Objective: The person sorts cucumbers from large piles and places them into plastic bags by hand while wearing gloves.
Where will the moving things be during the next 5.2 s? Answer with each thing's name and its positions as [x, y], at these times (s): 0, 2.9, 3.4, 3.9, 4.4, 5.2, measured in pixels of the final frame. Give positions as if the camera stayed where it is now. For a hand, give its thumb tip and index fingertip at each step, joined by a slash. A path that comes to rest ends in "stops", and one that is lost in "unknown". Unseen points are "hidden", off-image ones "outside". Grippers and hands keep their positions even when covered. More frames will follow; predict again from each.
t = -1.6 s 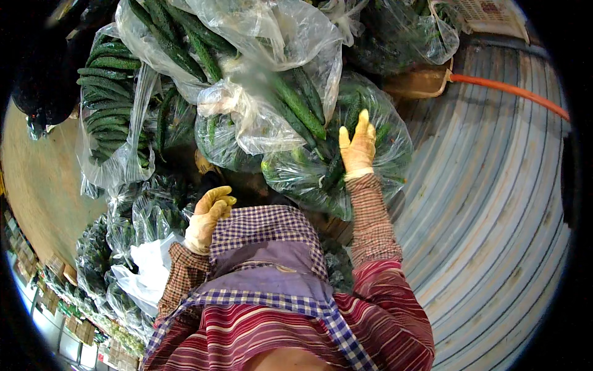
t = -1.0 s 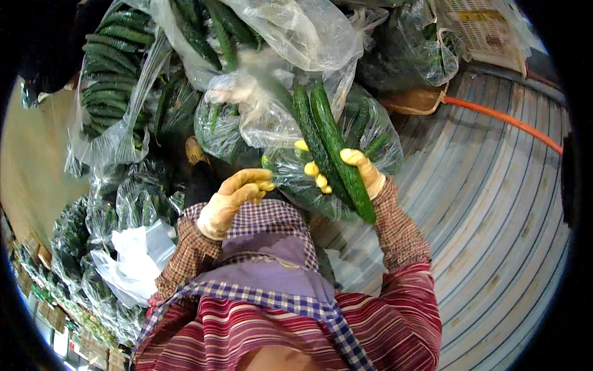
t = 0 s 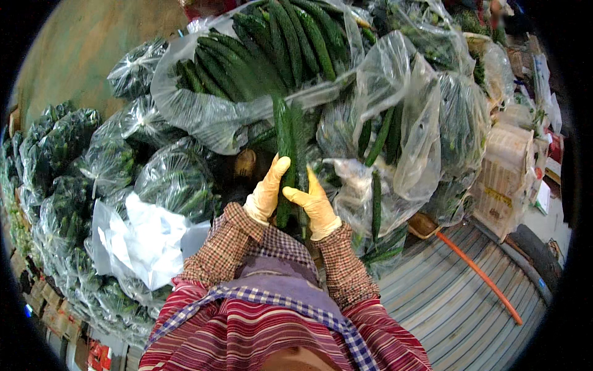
small clear plastic bag: [144, 241] outside [350, 270] [355, 240] [431, 256] [360, 238]
right hand: [287, 191]/[296, 158] [191, 364]/[136, 357] [365, 242]/[382, 238] [383, 257]/[375, 261] [467, 279]/[478, 276] [364, 245]/[386, 257]

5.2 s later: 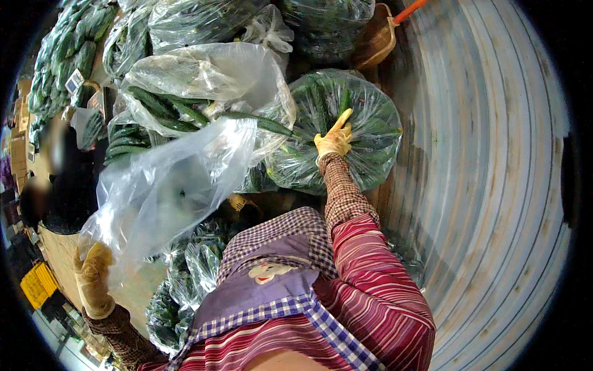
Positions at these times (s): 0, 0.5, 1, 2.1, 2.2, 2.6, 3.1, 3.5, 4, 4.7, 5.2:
small clear plastic bag: [171, 190] [262, 184] [339, 153] [282, 185] [282, 185] [282, 185] [282, 185] [282, 185] [282, 185] [282, 185] [305, 145]
pair of green cucumbers: [331, 109] [436, 108] [305, 153] hidden hidden hidden hidden hidden hidden [298, 145] [298, 145]
bunch of three cucumbers: hidden hidden hidden [174, 105] [181, 83] [172, 83] [182, 94] [160, 87] [261, 21] [365, 183] [280, 197]
large clear plastic sack: [208, 93] [208, 93] [208, 93] [199, 77] [199, 73] [202, 85] stops
left hand: [91, 250]/[94, 238] [158, 232]/[231, 153] [205, 202]/[214, 163] [176, 110]/[176, 105] [162, 112]/[156, 107] [198, 87]/[181, 97] [190, 109]/[190, 95] [161, 98]/[164, 84] [297, 62]/[226, 3] [220, 152]/[186, 118] [244, 144]/[245, 145]
right hand: [319, 138]/[354, 115] [453, 142]/[433, 48] [338, 163]/[328, 142] [190, 115]/[186, 108] [198, 76]/[187, 63] [192, 81]/[188, 70] [201, 94]/[196, 71] [172, 101]/[169, 80] [239, 89]/[242, 66] [409, 174]/[375, 130] [307, 164]/[254, 164]

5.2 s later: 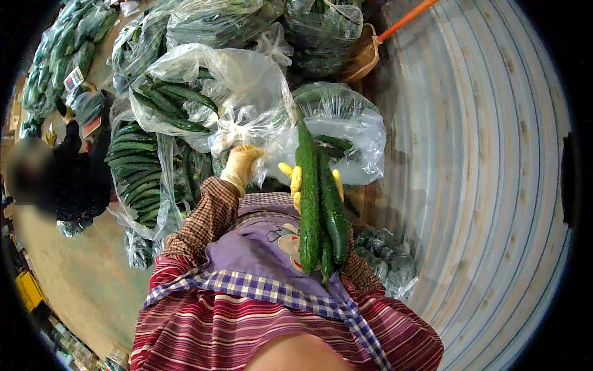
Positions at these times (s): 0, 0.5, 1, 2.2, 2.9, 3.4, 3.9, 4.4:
small clear plastic bag: [329, 151] [340, 159] [312, 157] [349, 132] [347, 127] [342, 149] [314, 173] [314, 173]
bunch of three cucumbers: [320, 204] [316, 194] [333, 159] [382, 151] [362, 139] [349, 149] [302, 142] hidden
bunch of three cucumbers: hidden hidden hidden hidden hidden hidden [149, 101] [186, 100]
left hand: [260, 150]/[262, 151] [274, 160]/[279, 156] [254, 137]/[256, 131] [289, 43]/[292, 43] [278, 61]/[284, 61] [288, 97]/[290, 97] [246, 146]/[252, 127] [209, 119]/[192, 128]
right hand: [344, 168]/[284, 169] [340, 163]/[307, 162] [376, 152]/[383, 167] [445, 123]/[440, 124] [449, 123]/[447, 124] [424, 156]/[431, 146] [300, 94]/[292, 90] [206, 95]/[205, 73]

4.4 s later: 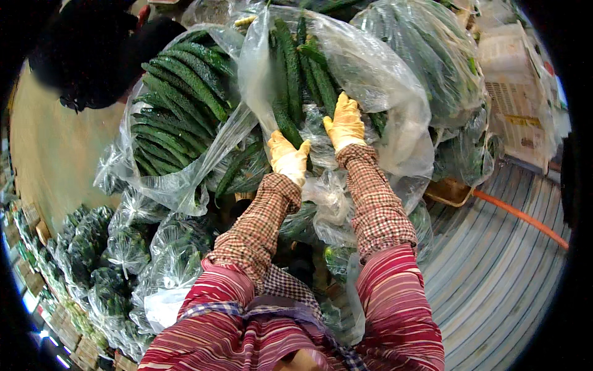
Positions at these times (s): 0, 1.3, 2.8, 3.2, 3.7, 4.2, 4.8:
small clear plastic bag: [352, 297] [352, 297] [397, 293] [383, 303] [352, 281] stops
bunch of three cucumbers: [306, 107] [402, 273] [385, 261] [391, 316] stops
bunch of long cucumbers: [292, 65] [292, 65] [292, 65] [292, 65] [292, 65] [292, 65] [216, 107]
large clear plastic sack: [334, 93] [334, 93] [334, 93] [334, 93] [341, 92] [320, 91] [282, 95]
left hand: [306, 143]/[279, 131] [357, 321]/[337, 254] [394, 289]/[400, 268] [375, 315]/[387, 291] [339, 264]/[350, 236] [258, 99]/[236, 79] [251, 142]/[262, 126]
right hand: [325, 119]/[343, 96] [349, 317]/[328, 226] [384, 261]/[398, 242] [444, 250]/[442, 226] [396, 76]/[409, 48] [350, 83]/[353, 56] [275, 77]/[301, 45]

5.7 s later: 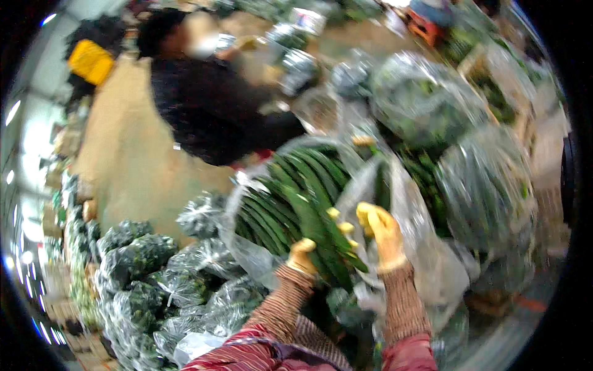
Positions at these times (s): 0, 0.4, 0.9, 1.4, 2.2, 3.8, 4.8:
bunch of long cucumbers: [320, 232] [311, 248] [306, 249] [287, 266] outside [393, 328] [383, 330]
single green cucumber: hidden [389, 202] [389, 204] [436, 210] outside hidden hidden
slender green cucumber: [382, 185] [382, 185] [382, 185] [412, 195] outside hidden hidden
left hand: [314, 243]/[339, 214] [281, 258]/[317, 231] [288, 255]/[321, 236] [269, 268]/[304, 244] outside/[459, 365] [316, 272]/[313, 275] [292, 303]/[289, 305]
right hand: [368, 215]/[363, 209] [373, 213]/[398, 201] [389, 182]/[389, 174] [449, 181]/[451, 168] outside/[478, 347] [406, 320]/[386, 311] [394, 324]/[377, 308]

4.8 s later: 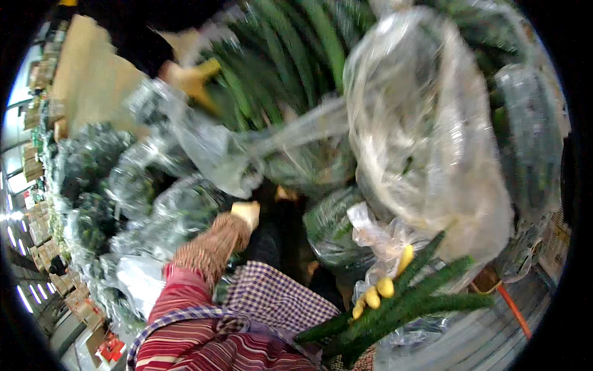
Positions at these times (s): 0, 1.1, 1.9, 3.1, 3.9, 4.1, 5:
small clear plastic bag: [366, 326] [366, 326] [366, 326] [366, 326] [366, 326] [366, 326] [397, 330]
bunch of long cucumbers: [403, 306] outside hidden outside outside outside [360, 358]
left hand: [257, 212]/[252, 214] outside/[485, 353] unknown
right hand: [414, 294]/[398, 262] outside/[486, 340] unknown

